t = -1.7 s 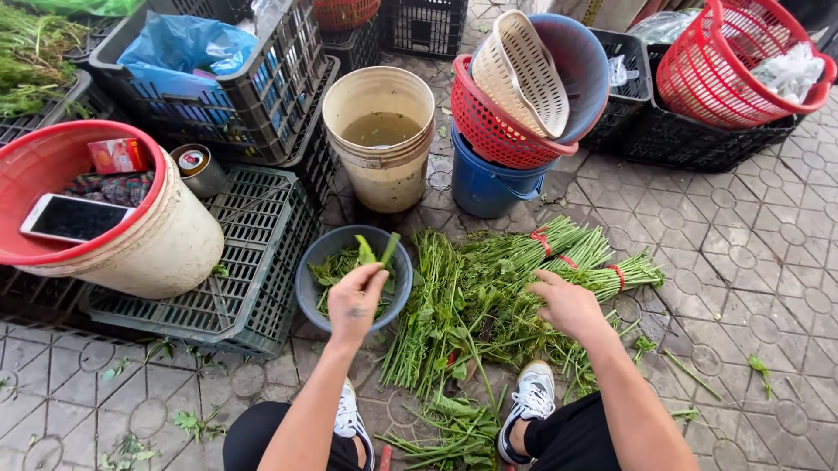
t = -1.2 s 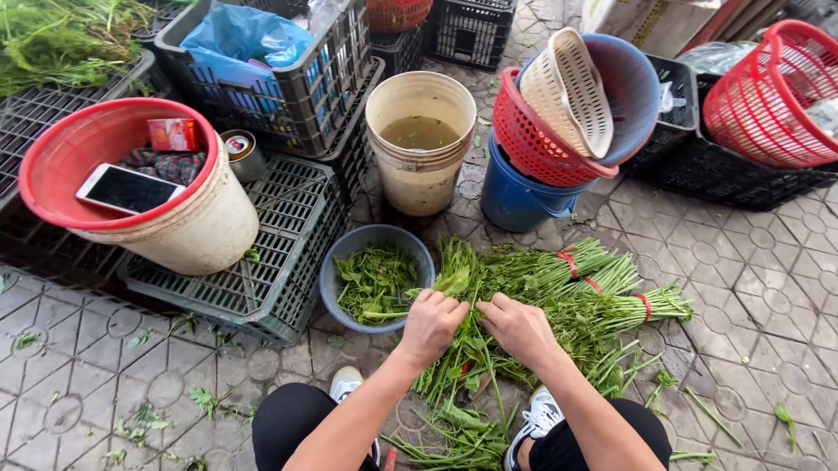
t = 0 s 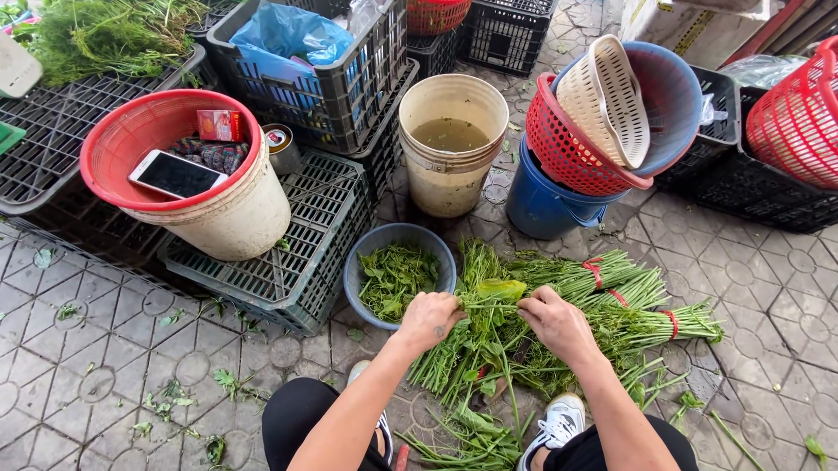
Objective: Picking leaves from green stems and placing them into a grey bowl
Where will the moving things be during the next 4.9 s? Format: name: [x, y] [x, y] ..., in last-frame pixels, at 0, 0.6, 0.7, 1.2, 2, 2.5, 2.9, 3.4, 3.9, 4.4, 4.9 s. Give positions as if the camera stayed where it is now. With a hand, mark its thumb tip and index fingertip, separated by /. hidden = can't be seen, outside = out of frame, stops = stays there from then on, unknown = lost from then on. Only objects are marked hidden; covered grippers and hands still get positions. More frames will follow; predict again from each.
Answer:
green stem with a large yellow-green leaf: [490, 300] [488, 284] [482, 285] [463, 268] [454, 266] [453, 276] [417, 257] [472, 290] [478, 300] hidden hidden
left hand: [464, 313]/[454, 309] [471, 305]/[467, 315] [471, 306]/[473, 315] [448, 298]/[457, 299] [441, 294]/[449, 298] [447, 301]/[453, 301] [419, 276]/[427, 269] [441, 297]/[448, 288] [460, 310]/[469, 301] [436, 419]/[456, 384] [434, 363]/[439, 330]
right hand: [520, 314]/[520, 308] [517, 285]/[514, 280] [507, 277]/[504, 274] [542, 229]/[539, 227] [476, 247]/[473, 244] [460, 296]/[465, 301] [471, 394]/[471, 379] [535, 293]/[531, 284] [492, 300]/[489, 297] [516, 389]/[515, 374] [497, 376]/[499, 374]

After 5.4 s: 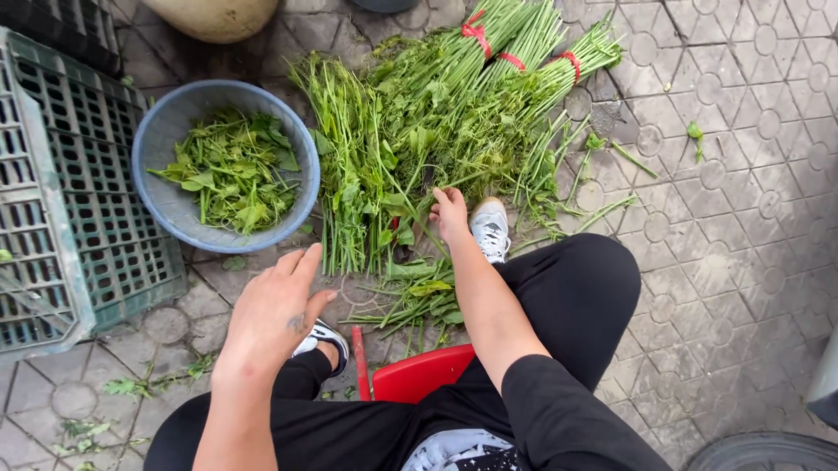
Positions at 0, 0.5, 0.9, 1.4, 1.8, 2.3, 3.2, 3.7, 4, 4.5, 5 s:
long green leafy stem: hidden [465, 197] [391, 199] [496, 178] [351, 208] [342, 222] [321, 263] [334, 262] [344, 273] [321, 286] [339, 288]
left hand: [334, 296]/[319, 250] [353, 277]/[342, 230] [392, 262]/[380, 211] [369, 267]/[360, 255] [372, 210]/[386, 190] [340, 238]/[362, 226] [316, 271]/[354, 262] [326, 285]/[363, 282] [323, 296]/[353, 296] [308, 301]/[336, 308] [324, 306]/[346, 315]
right hand: [435, 188]/[440, 190] [456, 178]/[456, 189] [402, 225]/[411, 223] [457, 229]/[442, 215] [375, 297]/[383, 273] [378, 231]/[369, 213] [481, 164]/[482, 151] [385, 234]/[384, 230] [421, 203]/[423, 221] [511, 154]/[515, 127] [389, 253]/[357, 224]

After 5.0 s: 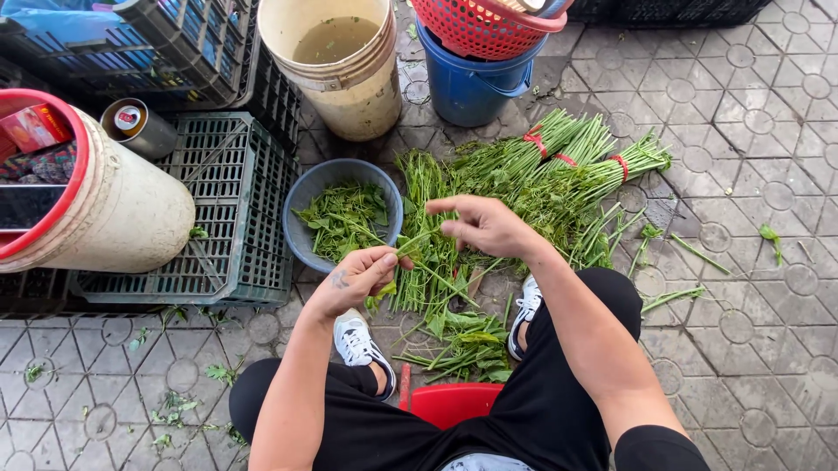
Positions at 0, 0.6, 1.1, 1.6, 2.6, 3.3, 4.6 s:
long green leafy stem: [407, 246] [409, 240] [399, 235] [410, 238] [381, 217] [358, 232] [322, 232]
left hand: [395, 255]/[408, 268] [396, 259]/[395, 263] [386, 248]/[386, 249] [396, 252]/[399, 250] [377, 223]/[383, 219] [354, 238]/[360, 231] [301, 215]/[311, 204]
right hand: [443, 222]/[426, 202] [456, 212]/[466, 218] [559, 190]/[561, 178] [443, 225]/[437, 222] [392, 212]/[389, 209] [406, 152]/[400, 150] [422, 316]/[427, 308]

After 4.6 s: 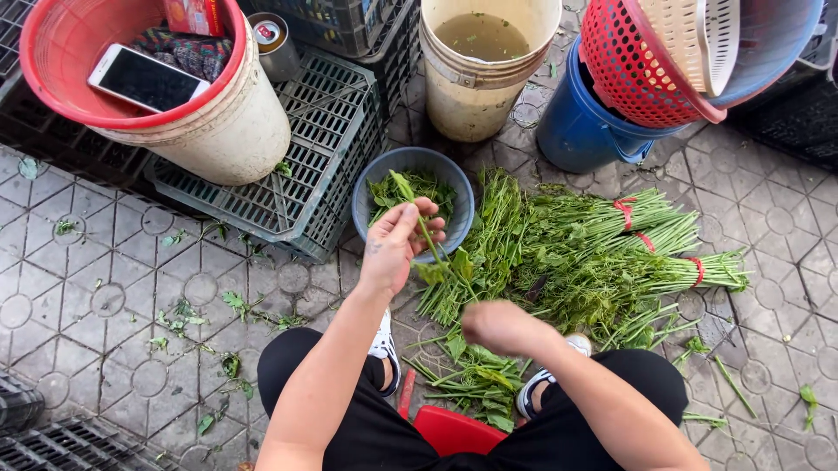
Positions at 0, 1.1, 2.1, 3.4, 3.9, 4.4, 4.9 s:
long green leafy stem: [424, 230] [494, 270] [503, 271] [492, 252] [485, 259] [477, 261] [473, 252]
left hand: [413, 206]/[425, 199] [496, 272]/[499, 268] [501, 287]/[507, 278] [477, 263]/[480, 259] [474, 271]/[477, 267] [467, 274]/[470, 269] [480, 265]/[487, 256]
right hand: [469, 344]/[476, 338] [505, 258]/[506, 257] [514, 266]/[507, 259] [525, 243]/[520, 240] [686, 195]/[681, 190] [517, 212]/[501, 200] [483, 257]/[471, 246]

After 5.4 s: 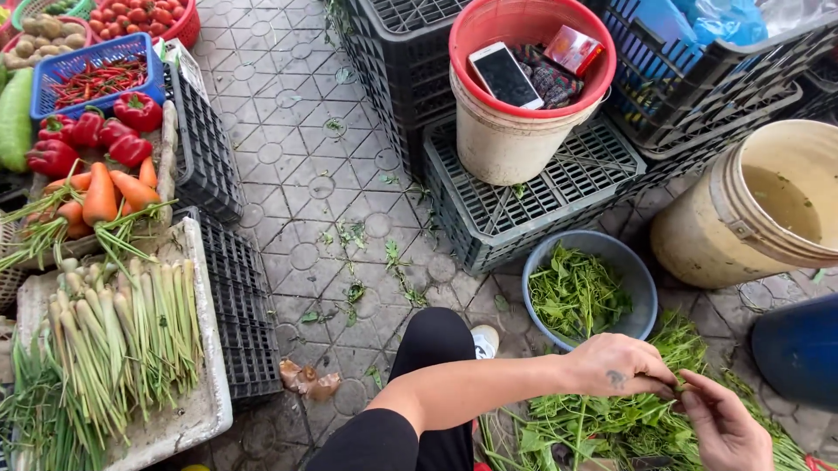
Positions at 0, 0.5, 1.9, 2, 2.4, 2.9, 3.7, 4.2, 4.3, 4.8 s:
long green leafy stem: [678, 383] [681, 388] [685, 368] [661, 344] [692, 359] [715, 428] [740, 455] [735, 427] [724, 423] [679, 390]
left hand: [667, 392]/[678, 384] [669, 394]/[680, 384] [696, 339]/[711, 336] [675, 324]/[688, 323] [683, 358]/[694, 351] [714, 430]/[721, 418] [704, 461]/[721, 452] [692, 424]/[694, 412] [682, 416]/[683, 407] [649, 388]/[647, 377]

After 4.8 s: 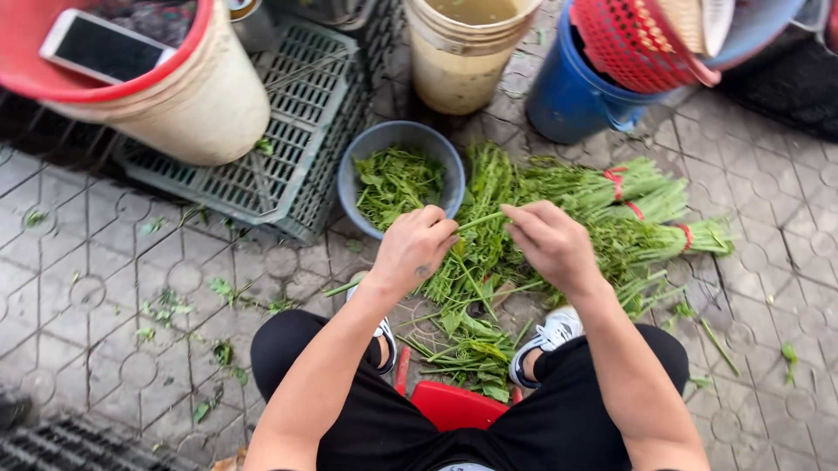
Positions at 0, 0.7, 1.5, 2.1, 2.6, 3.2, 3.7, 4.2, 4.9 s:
long green leafy stem: [471, 224] [480, 234] [487, 236] [467, 266] [478, 230] [451, 251] [447, 195] [489, 243] [494, 241]
left hand: [457, 237]/[451, 230] [459, 248]/[455, 242] [472, 251]/[473, 248] [471, 282]/[469, 280] [464, 252]/[468, 250] [457, 224]/[466, 221] [451, 204]/[452, 200] [485, 251]/[487, 254] [485, 247]/[487, 231]
right hand: [511, 222]/[506, 207] [605, 224]/[604, 210] [527, 221]/[521, 213] [527, 177]/[530, 152] [511, 216]/[501, 213] [466, 261]/[474, 261] [504, 309]/[497, 298] [509, 270]/[507, 254] [540, 249]/[540, 244]

